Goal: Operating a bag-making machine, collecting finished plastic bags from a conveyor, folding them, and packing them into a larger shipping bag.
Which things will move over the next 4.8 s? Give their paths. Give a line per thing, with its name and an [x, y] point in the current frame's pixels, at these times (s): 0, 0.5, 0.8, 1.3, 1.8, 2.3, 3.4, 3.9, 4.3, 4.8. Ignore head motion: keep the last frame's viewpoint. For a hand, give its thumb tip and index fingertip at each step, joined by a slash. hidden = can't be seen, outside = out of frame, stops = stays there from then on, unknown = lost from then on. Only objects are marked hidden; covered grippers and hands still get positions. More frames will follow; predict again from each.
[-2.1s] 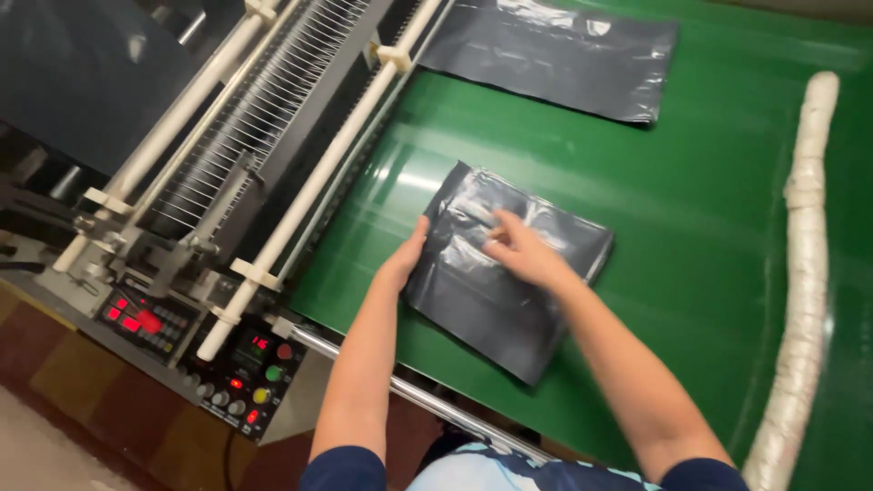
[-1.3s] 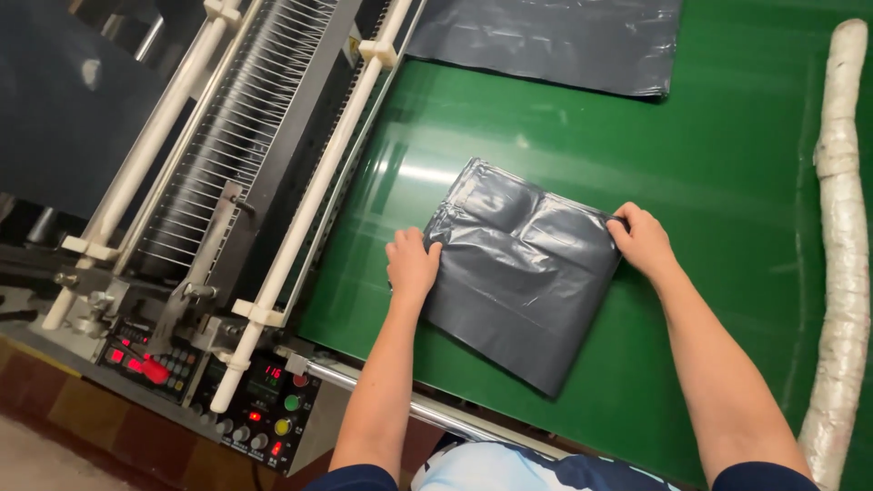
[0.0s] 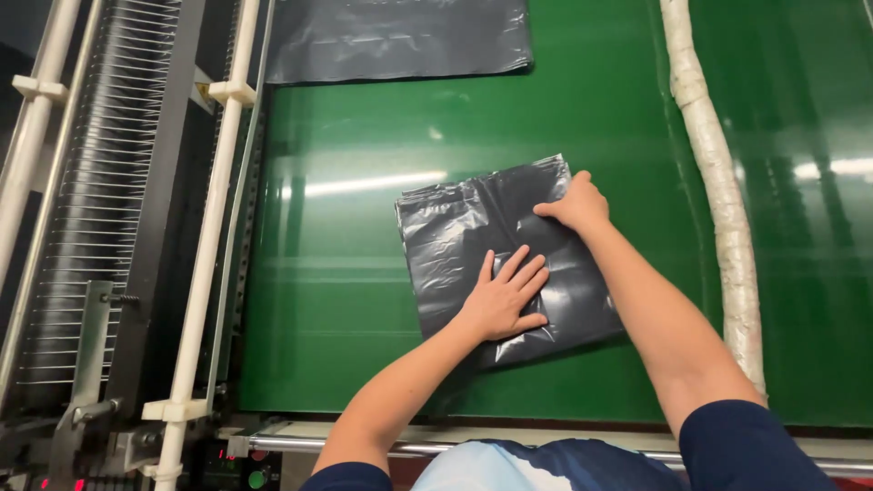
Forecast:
dark gray plastic bag stack: [507, 263] [507, 260] [512, 288] [520, 313] [525, 310] [530, 323] [530, 314] stops
dark gray plastic bag stack: [400, 35] [400, 35] [400, 35] [400, 35] [400, 35] [400, 35] [402, 8] [488, 60] [464, 95] [433, 130]
left hand: [547, 321]/[546, 272] [525, 282]/[532, 280] [413, 242]/[484, 251] [458, 291]/[447, 295] [546, 341]/[546, 297] [497, 302]/[479, 262] [490, 43]/[486, 41] [522, 162]/[531, 144] [392, 144]/[394, 152] [351, 122]/[344, 128]
right hand: [535, 211]/[575, 187] [529, 196]/[536, 183] [551, 242]/[545, 227] [614, 320]/[601, 323] [513, 345]/[506, 284] [580, 249]/[583, 220] [521, 37]/[506, 42] [601, 127]/[596, 105] [581, 99]/[574, 91] [513, 140]/[514, 138]

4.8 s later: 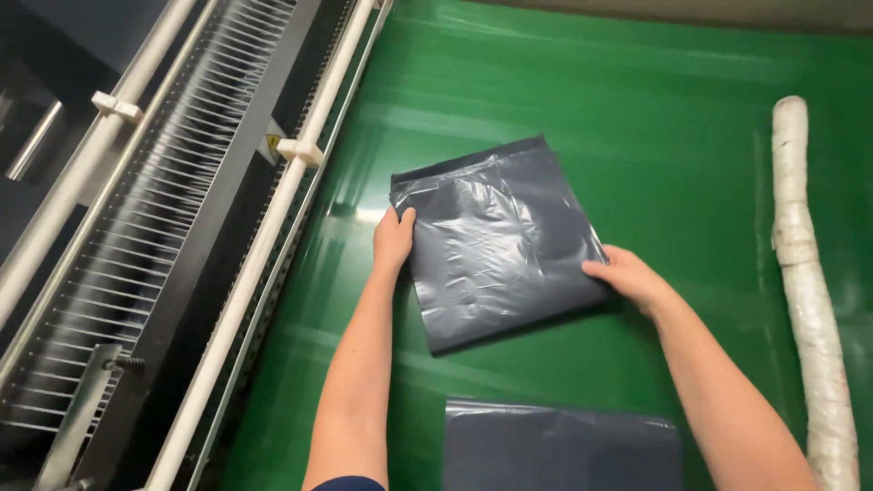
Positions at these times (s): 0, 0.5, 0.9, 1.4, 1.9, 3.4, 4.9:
dark gray plastic bag stack: [498, 245] [503, 265] [504, 254] [490, 244] [487, 252] [533, 341] [535, 325]
left hand: [410, 207]/[400, 207] [415, 218]/[399, 220] [426, 213]/[409, 210] [512, 283]/[501, 239] [506, 274]/[509, 256] [457, 340]/[453, 315] [485, 291]/[462, 289]
right hand: [579, 264]/[580, 259] [576, 300]/[577, 295] [566, 198]/[572, 196] [540, 212]/[569, 187] [528, 194]/[537, 174] [569, 317]/[566, 308] [540, 283]/[561, 281]

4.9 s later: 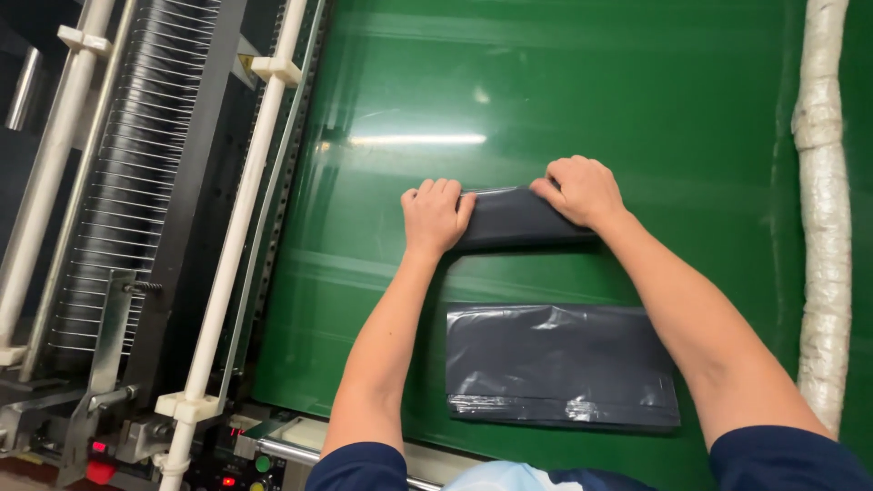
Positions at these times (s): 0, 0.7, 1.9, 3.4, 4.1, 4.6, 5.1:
dark gray plastic bag stack: [516, 220] [561, 329] outside outside outside outside outside
left hand: [475, 199]/[453, 200] [499, 332]/[499, 282] outside outside outside outside outside
right hand: [532, 187]/[555, 185] [610, 385]/[663, 359] outside outside outside outside outside

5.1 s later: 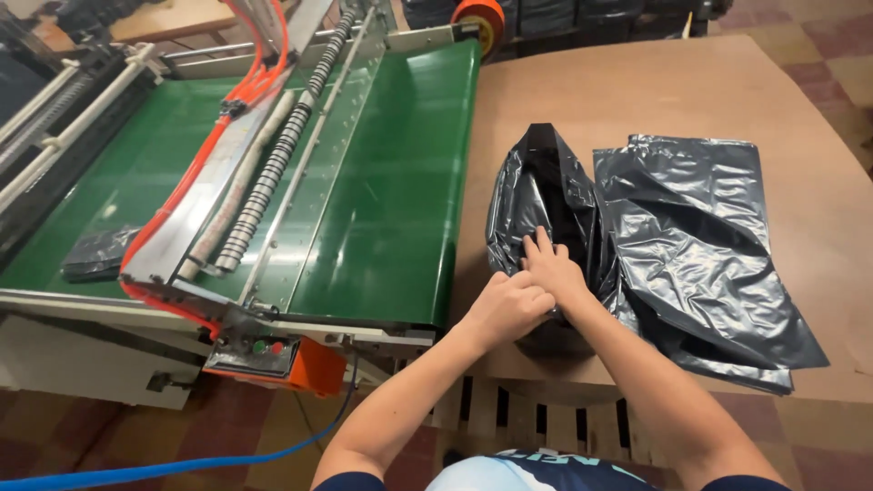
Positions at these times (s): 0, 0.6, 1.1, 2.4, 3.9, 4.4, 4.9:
dark gray plastic bag stack: [100, 254] [100, 254] [100, 254] [82, 249] [78, 234] outside outside
left hand: [548, 310]/[544, 301] outside/[527, 489] outside outside [59, 251]/[60, 226] outside outside
right hand: [524, 261]/[529, 236] [484, 317]/[479, 309] outside [101, 281]/[86, 255] [87, 244]/[86, 221] outside outside

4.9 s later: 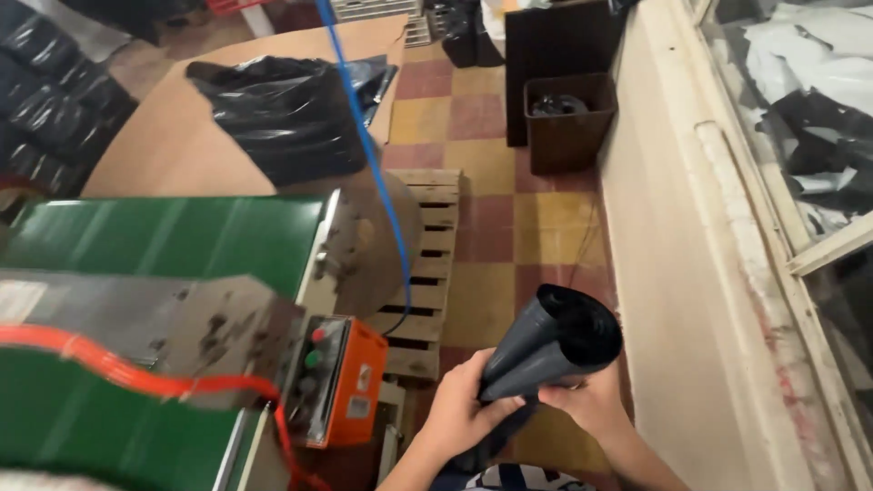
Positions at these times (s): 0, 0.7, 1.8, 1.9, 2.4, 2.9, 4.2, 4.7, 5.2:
dark gray plastic bag stack: [539, 366] [396, 13] outside outside outside outside outside outside [272, 0]
large black shipping bag: [286, 120] [286, 120] [285, 110] [290, 116] [291, 147] [275, 136] [274, 102] [275, 110] [277, 123]
left hand: [522, 393]/[509, 350] [420, 82]/[411, 79] [238, 1]/[255, 7] outside/[252, 4] [243, 41]/[260, 64] [243, 29]/[253, 66] [285, 33]/[260, 29] [304, 54]/[280, 60] [278, 51]/[274, 57]
right hand: [539, 387]/[556, 328] [440, 119]/[440, 98] [270, 44]/[264, 49] [257, 60]/[249, 65] [275, 88]/[258, 86] [262, 57]/[266, 57] [329, 30]/[323, 25] [301, 26]/[297, 27] [236, 59]/[205, 38]

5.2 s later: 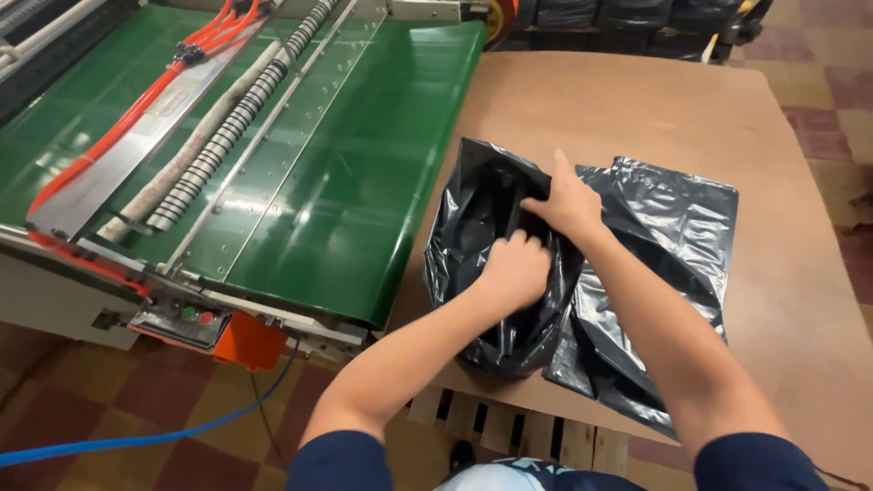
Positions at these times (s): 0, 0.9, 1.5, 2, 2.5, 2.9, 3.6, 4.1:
dark gray plastic bag stack: [516, 280] [491, 264] [439, 239] [439, 239] [439, 239] [439, 239] hidden hidden
dark gray plastic bag stack: hidden hidden [438, 239] [451, 225] [403, 230] [403, 230] hidden hidden
large black shipping bag: [505, 259] [483, 247] [483, 245] [485, 242] [488, 260] [487, 264] [500, 270] [491, 275]
left hand: [539, 270]/[538, 264] [529, 259]/[522, 206] [417, 313]/[414, 328] [441, 291]/[437, 314] [429, 324]/[415, 296] [390, 261]/[374, 250] [469, 222]/[478, 203] [478, 274]/[467, 256]
right hand: [526, 209]/[556, 162] [515, 193]/[507, 161] [448, 322]/[440, 290] [468, 305]/[465, 299] [513, 321]/[546, 309] [615, 266]/[636, 270] [498, 273]/[505, 253] [499, 254]/[500, 244]

